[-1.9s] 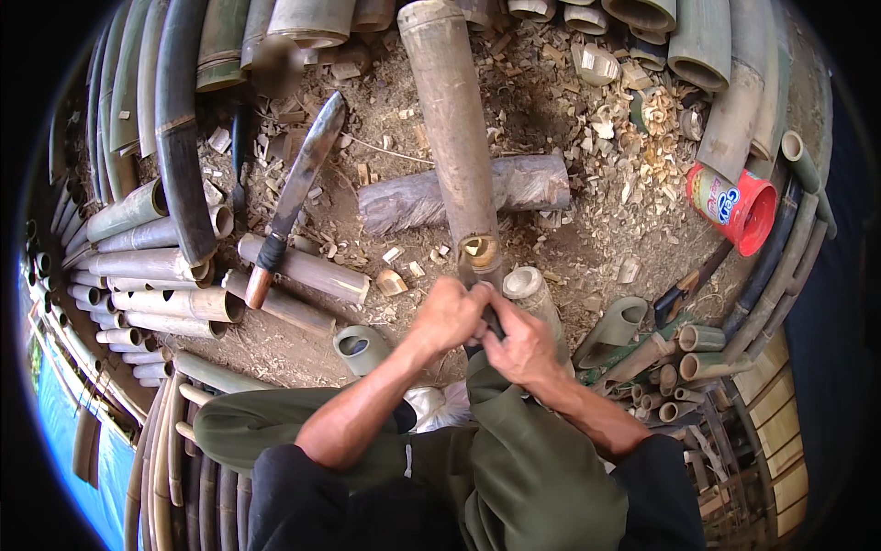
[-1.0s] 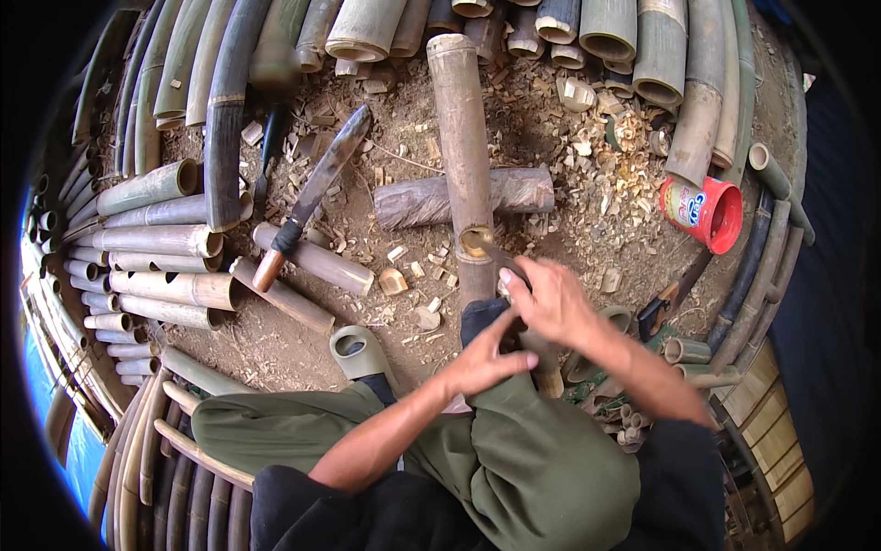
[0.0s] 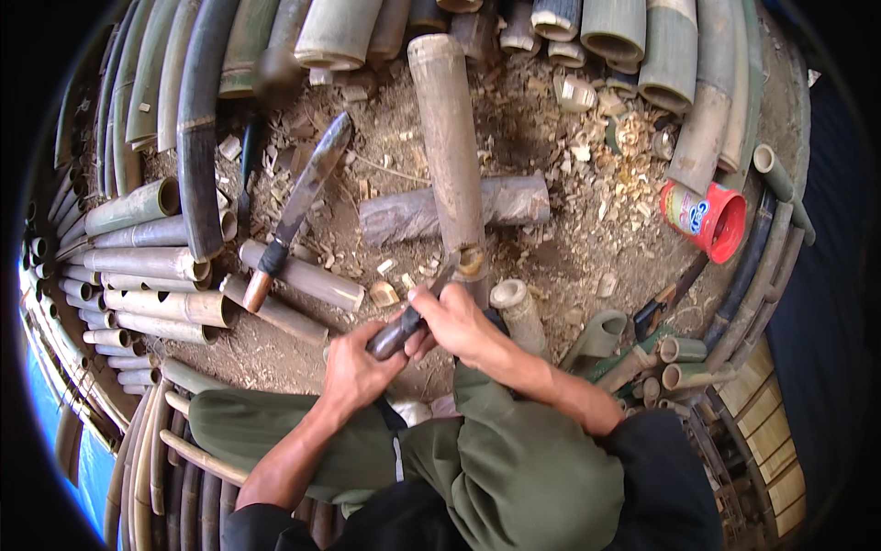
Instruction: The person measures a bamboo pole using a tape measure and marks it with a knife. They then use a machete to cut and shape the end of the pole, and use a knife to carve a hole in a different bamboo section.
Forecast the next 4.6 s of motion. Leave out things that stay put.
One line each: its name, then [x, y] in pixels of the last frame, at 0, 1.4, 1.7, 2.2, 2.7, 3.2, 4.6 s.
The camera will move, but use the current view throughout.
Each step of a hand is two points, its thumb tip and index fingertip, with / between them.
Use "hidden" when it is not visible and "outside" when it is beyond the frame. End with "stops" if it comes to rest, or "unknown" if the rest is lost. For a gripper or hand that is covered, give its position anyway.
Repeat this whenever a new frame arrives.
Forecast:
short carving knife with dark handle: [413, 314] [406, 303] [484, 317] [429, 319] [448, 318] [437, 220] [529, 237]
left hand: [401, 342]/[388, 323] [366, 310]/[375, 296] [467, 370]/[455, 348] [391, 342]/[397, 318] [454, 344]/[444, 316] [443, 260]/[439, 244] [470, 256]/[495, 252]
right hand: [418, 286]/[407, 308] [438, 291]/[419, 289] [473, 299]/[463, 303] [450, 303]/[436, 303] [446, 296]/[447, 313] [489, 248]/[473, 243] [502, 274]/[493, 260]

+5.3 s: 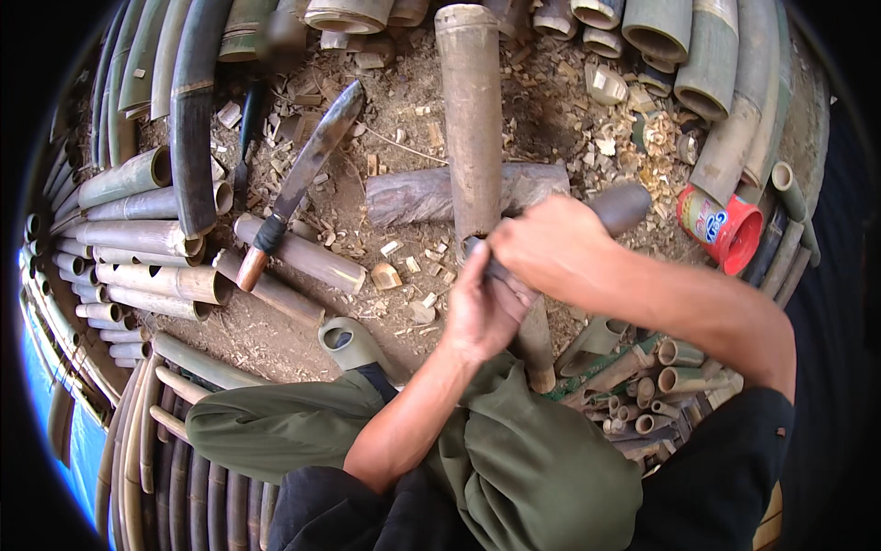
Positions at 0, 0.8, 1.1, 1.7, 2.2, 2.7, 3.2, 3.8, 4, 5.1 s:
short carving knife with dark handle: [551, 234] [480, 305] [561, 294] [557, 294] [548, 300] [551, 297] [477, 306] [549, 234] [554, 243] [478, 252]
left hand: [490, 246]/[520, 232] [477, 273]/[475, 307] [517, 267]/[544, 263] [511, 271]/[535, 261] [509, 273]/[532, 268] [506, 274]/[535, 276] [474, 274]/[469, 307] [465, 244]/[499, 258] [474, 273]/[512, 272] [453, 257]/[446, 255]
right hand: [541, 272]/[533, 254] [477, 319]/[480, 287] [552, 306]/[548, 277] [538, 312]/[539, 276] [539, 314]/[535, 279] [534, 318]/[540, 290] [472, 320]/[480, 281] [511, 271]/[515, 261] [514, 266]/[525, 256] [505, 244]/[488, 238]

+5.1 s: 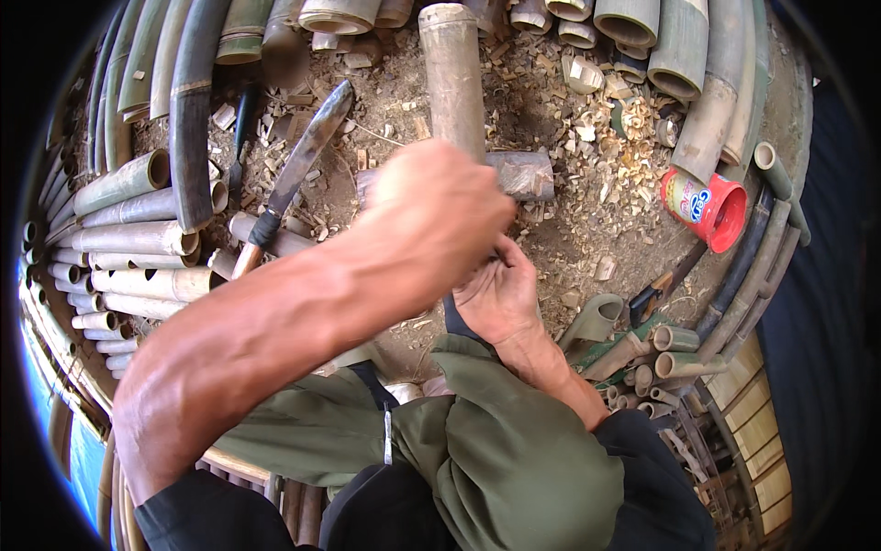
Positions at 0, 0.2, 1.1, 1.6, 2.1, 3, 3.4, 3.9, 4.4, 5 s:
short carving knife with dark handle: [465, 234] [462, 243] [479, 293] [417, 293] [407, 283] [418, 273] [434, 216] [491, 302] [588, 303] [574, 284]
left hand: [440, 237]/[434, 235] [430, 233]/[417, 237] [476, 339]/[456, 315] [375, 317]/[383, 291] [362, 290]/[371, 275] [391, 297]/[386, 280] [429, 221]/[420, 223] [478, 347]/[446, 303] [491, 293]/[495, 232] [528, 332]/[506, 268]
right hand: [492, 229]/[474, 223] [485, 233]/[463, 227] [472, 266]/[466, 278] [444, 282]/[430, 279] [447, 274]/[427, 268] [416, 264]/[412, 266] [486, 231]/[467, 228] [536, 261]/[510, 248] [611, 272]/[579, 265] [569, 302]/[568, 257]

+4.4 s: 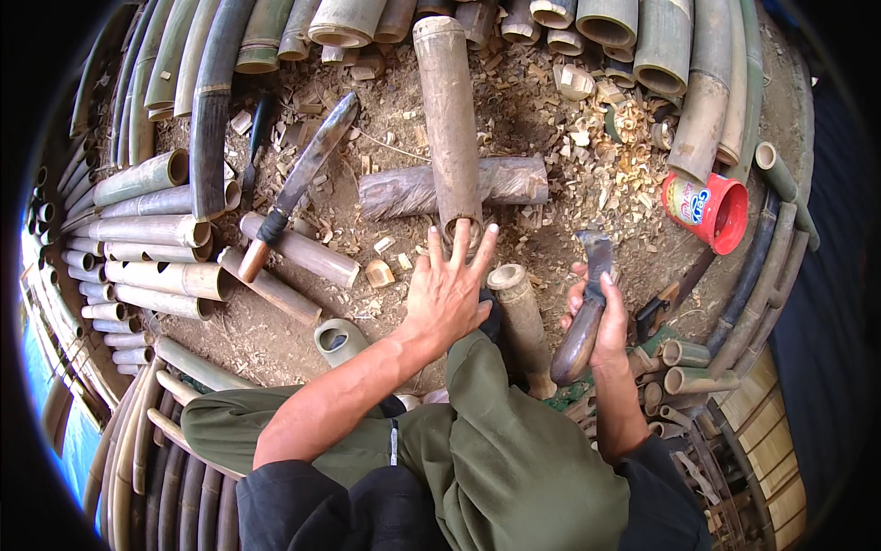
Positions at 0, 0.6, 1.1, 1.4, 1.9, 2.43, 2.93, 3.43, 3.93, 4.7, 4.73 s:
short carving knife with dark handle: [586, 306] [568, 280] [528, 256] [485, 289] [481, 287] [515, 277] [467, 294] [525, 225] [530, 257] [596, 251] [596, 251]
short brownish bamboo tube: [301, 249] [301, 249] [301, 249] [301, 249] [301, 249] [301, 249] [301, 249] [301, 249] [296, 250] [381, 328] [385, 334]
left hand: [487, 296]/[489, 233] [523, 334]/[500, 269] [493, 248]/[518, 266] [480, 271]/[485, 301] [484, 266]/[489, 290] [490, 261]/[515, 273] [463, 262]/[446, 291] [471, 227]/[497, 238] [371, 292]/[373, 255] [281, 326]/[363, 259] [286, 329]/[368, 274]
right hand: [608, 273]/[576, 268] [564, 301]/[561, 255] [533, 274]/[522, 263] [486, 309]/[481, 284] [490, 316]/[486, 273] [526, 293]/[518, 276] [457, 308]/[462, 278] [513, 251]/[508, 238] [542, 256]/[527, 240] [486, 402]/[445, 343] [471, 414]/[422, 357]

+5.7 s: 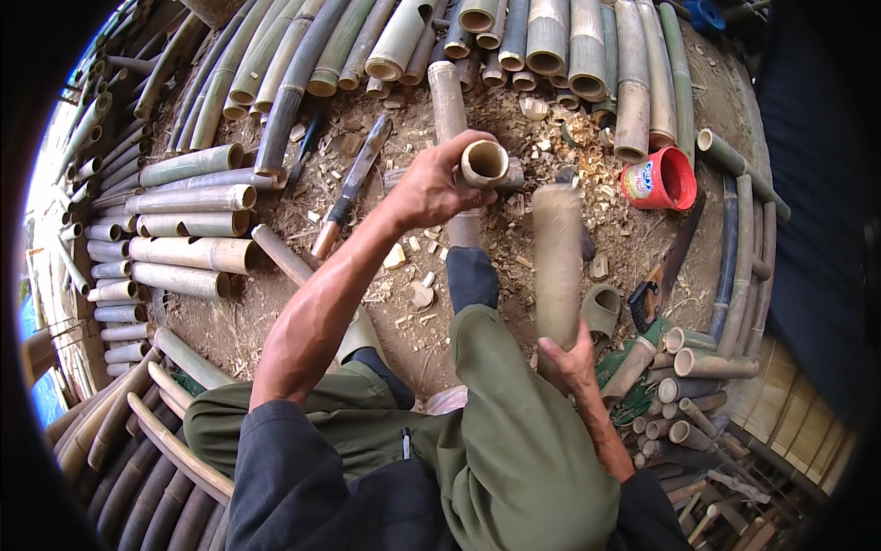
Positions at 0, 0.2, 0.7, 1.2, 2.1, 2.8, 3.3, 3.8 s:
short brownish bamboo tube: [478, 168] [474, 175] [475, 178] [470, 187] [483, 194] [480, 186] stops
thick greenish bamboo piece with pale shaved end: [557, 282] [658, 215] [699, 253] [726, 341] [589, 207] [551, 293] stops
long grey-brown bamboo pole: [190, 200] [190, 200] [190, 200] [190, 200] [190, 200] [185, 203] [100, 263] hidden
left hand: [494, 200]/[496, 148] [495, 203]/[496, 150] [526, 194]/[507, 153] [538, 188]/[514, 153] [517, 195]/[503, 162] [264, 181]/[259, 162] [71, 276]/[61, 284] unknown
right hand: [543, 340]/[565, 306] [596, 333]/[625, 267] [627, 336]/[640, 237] [687, 345]/[679, 251] [589, 286]/[610, 249] [484, 298]/[503, 271] [472, 282]/[490, 256] [619, 250]/[581, 201]

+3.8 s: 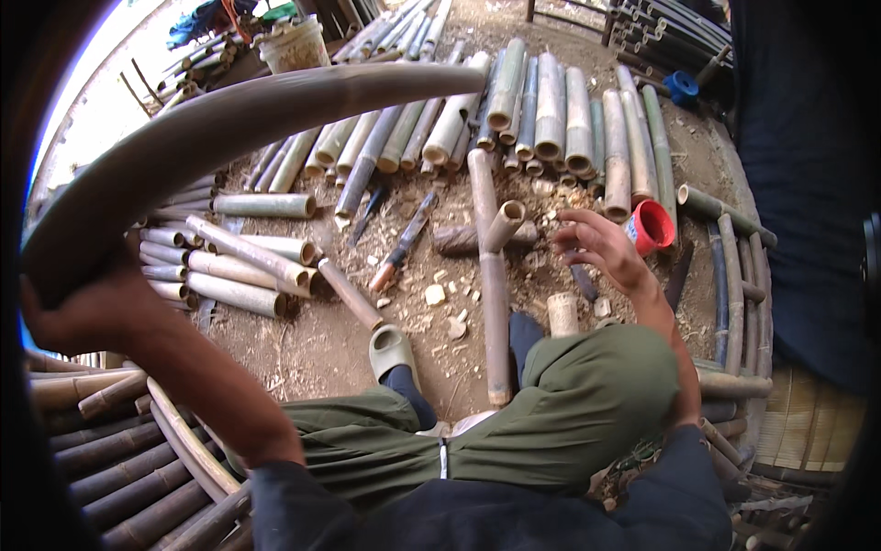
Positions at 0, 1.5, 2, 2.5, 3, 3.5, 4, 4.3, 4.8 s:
short carving knife with dark handle: [581, 275] [581, 275] [576, 267] [619, 283] [621, 294] [571, 284] [538, 287] [524, 270] [523, 269]
long bamboo pole with carved hole: [491, 269] [462, 262] [463, 260] [464, 274] [464, 278] [463, 264] [464, 256] stops
short brownish bamboo tube: [504, 227] [445, 268] [457, 261] [469, 231] [472, 216] [472, 243] [467, 272] [462, 280] [461, 287]
right hand: [584, 228]/[563, 218] [480, 295]/[503, 278] [573, 285]/[584, 266] [615, 282]/[614, 285] [618, 288]/[615, 285] [564, 281]/[561, 276] [522, 287]/[521, 278] [513, 275]/[512, 267] [516, 275]/[513, 268]

